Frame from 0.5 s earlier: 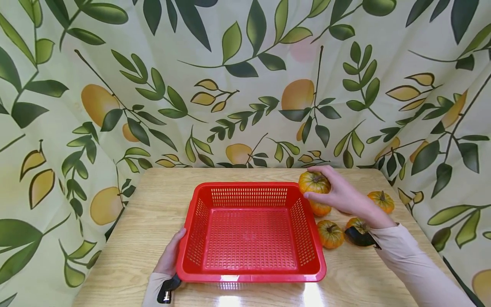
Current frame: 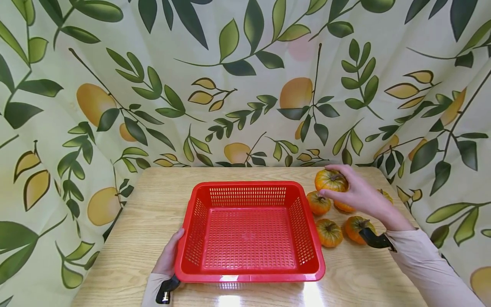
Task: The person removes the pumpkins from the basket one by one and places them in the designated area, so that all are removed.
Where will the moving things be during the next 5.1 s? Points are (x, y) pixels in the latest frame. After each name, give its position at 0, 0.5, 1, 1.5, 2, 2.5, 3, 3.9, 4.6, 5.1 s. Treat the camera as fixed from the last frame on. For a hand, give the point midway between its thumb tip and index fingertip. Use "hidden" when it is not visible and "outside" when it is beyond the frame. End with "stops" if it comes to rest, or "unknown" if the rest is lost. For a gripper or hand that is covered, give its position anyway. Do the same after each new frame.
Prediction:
small orange and green pumpkin: (331, 182) (351, 182) (372, 186) (386, 190) (395, 194) (401, 201) (404, 209) (402, 220) (399, 225) (398, 229)
right hand: (327, 181) (347, 179) (369, 181) (385, 184) (394, 189) (401, 194) (405, 203) (405, 213) (404, 218) (406, 220)

